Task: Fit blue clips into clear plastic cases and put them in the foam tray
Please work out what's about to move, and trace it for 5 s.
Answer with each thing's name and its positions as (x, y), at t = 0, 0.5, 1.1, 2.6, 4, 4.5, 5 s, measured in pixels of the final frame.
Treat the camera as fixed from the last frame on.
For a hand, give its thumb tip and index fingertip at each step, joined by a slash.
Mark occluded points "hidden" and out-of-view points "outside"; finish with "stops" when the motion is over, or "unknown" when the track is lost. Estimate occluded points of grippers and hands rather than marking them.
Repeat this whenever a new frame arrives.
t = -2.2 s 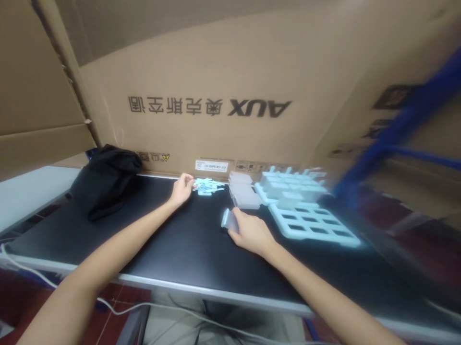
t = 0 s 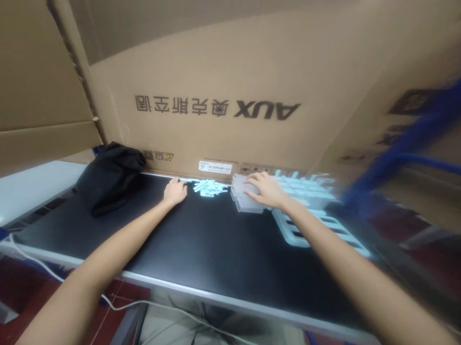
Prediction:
clear plastic case: (294, 208) (294, 208) (294, 208) (292, 206) (292, 207) (294, 206) (253, 172)
blue clip: (297, 200) (297, 200) (297, 200) (293, 197) (294, 198) (297, 195) (246, 164)
blue clip: hidden (189, 181) (207, 176) hidden hidden hidden hidden
left hand: (186, 186)/(186, 185) (187, 185)/(186, 185) (207, 177)/(205, 177) (200, 186)/(199, 185) (205, 187)/(204, 186) (209, 189)/(210, 188) (204, 181)/(203, 181)
right hand: (245, 190)/(244, 184) (255, 207)/(253, 207) (253, 208)/(251, 206) (278, 206)/(295, 217) (279, 206)/(300, 211) (282, 203)/(304, 206) (245, 178)/(256, 167)

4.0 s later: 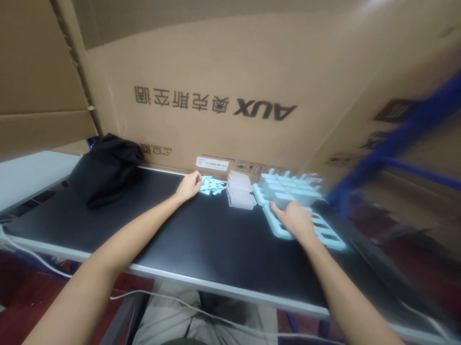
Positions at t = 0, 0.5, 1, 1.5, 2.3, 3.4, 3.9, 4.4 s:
clear plastic case: (282, 203) (285, 202) (249, 169) (220, 170) (244, 188) stops
blue clip: (285, 195) (288, 192) (244, 161) (214, 177) hidden hidden hidden hidden
clear plastic case: hidden hidden hidden hidden hidden (308, 201) (313, 202) (283, 191)
blue clip: hidden hidden hidden hidden hidden (311, 193) (316, 192) (283, 184)
left hand: (201, 182)/(201, 182) (206, 184)/(206, 183) (201, 177)/(200, 177) (199, 178)/(198, 179) (193, 185)/(191, 182) (206, 191)/(202, 179) (196, 188)/(197, 179) (193, 182)/(188, 179)
right hand: (270, 202)/(289, 207) (273, 199)/(293, 202) (241, 174)/(252, 164) (221, 176)/(218, 167) (240, 194)/(241, 184) unknown

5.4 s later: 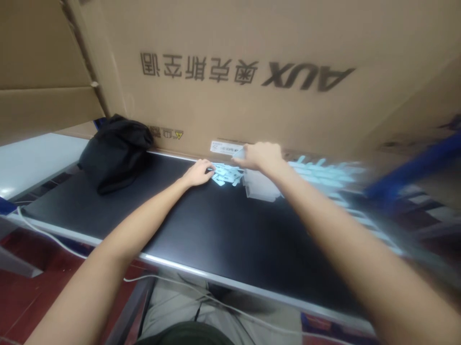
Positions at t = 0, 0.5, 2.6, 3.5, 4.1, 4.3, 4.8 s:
clear plastic case: (249, 156) (267, 157) (264, 171) hidden hidden hidden hidden
clear plastic case: hidden hidden (331, 190) (361, 178) (278, 176) (260, 167) (272, 159)
blue clip: hidden hidden (335, 181) (371, 164) (277, 167) (256, 160) hidden
left hand: (214, 173)/(215, 172) (210, 169)/(211, 168) (236, 182)/(236, 182) (242, 160)/(238, 166) (226, 147)/(227, 153) (212, 153)/(214, 155) (212, 156)/(209, 163)
right hand: (230, 160)/(244, 153) (261, 165)/(260, 149) unknown

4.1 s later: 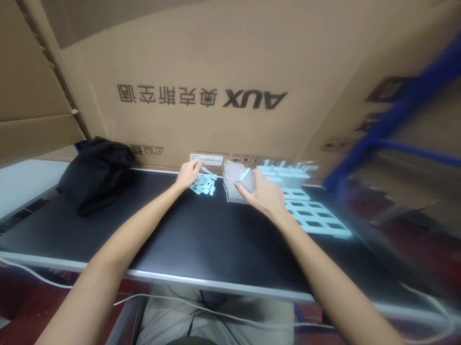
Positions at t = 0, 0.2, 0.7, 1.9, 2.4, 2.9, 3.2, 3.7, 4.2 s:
clear plastic case: (249, 182) (233, 176) (244, 167) (239, 173) (239, 173) hidden hidden hidden hidden
blue clip: (244, 174) (227, 170) hidden hidden hidden hidden hidden hidden hidden
clear plastic case: hidden hidden hidden (272, 186) (271, 186) (255, 186) (241, 186) (235, 176) (248, 170)
blue clip: hidden hidden hidden (272, 177) (273, 176) (254, 178) (239, 179) (229, 172) hidden
left hand: (203, 160)/(206, 165) (193, 166)/(195, 168) (193, 169)/(192, 176) (197, 173)/(195, 179) (199, 170)/(200, 176) (209, 162)/(208, 166) (241, 165)/(239, 168) (191, 169)/(194, 172) (195, 172)/(194, 173)
right hand: (237, 184)/(250, 177) (223, 178)/(234, 168) (235, 171)/(242, 161) (260, 188)/(275, 195) (260, 187)/(277, 189) unknown

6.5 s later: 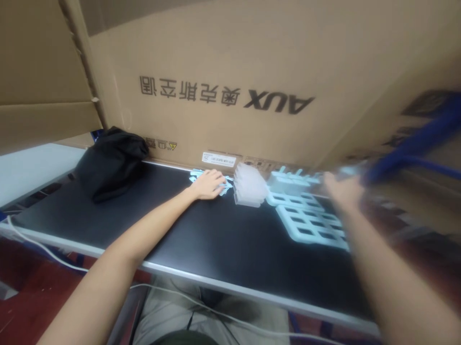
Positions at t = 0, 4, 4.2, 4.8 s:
clear plastic case: (346, 180) (177, 170) stops
clear plastic case: hidden hidden (296, 155) (232, 158)
blue clip: hidden hidden (292, 144) (220, 166)
left hand: (223, 188)/(224, 185) (174, 164)/(175, 168) (177, 165)/(178, 167) (179, 171)/(179, 171)

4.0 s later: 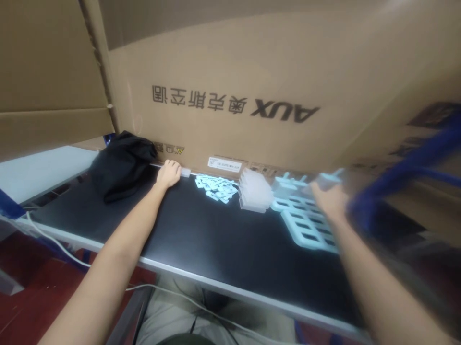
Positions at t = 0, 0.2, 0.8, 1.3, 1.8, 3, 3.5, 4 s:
clear plastic case: (183, 172) (183, 172) (185, 172) (183, 171) (176, 167) (180, 170) stops
clear plastic case: hidden (302, 161) (238, 162) (195, 169) (180, 168) (186, 170) stops
blue clip: hidden (298, 150) (226, 169) hidden hidden hidden hidden hidden
clear plastic case: hidden hidden hidden hidden hidden (314, 194) (318, 192) (308, 152)
blue clip: hidden hidden hidden hidden hidden (317, 185) (322, 182) (302, 144)
left hand: (180, 167)/(180, 170) (184, 168)/(183, 169) (185, 174)/(184, 173) (179, 176)/(183, 164) stops

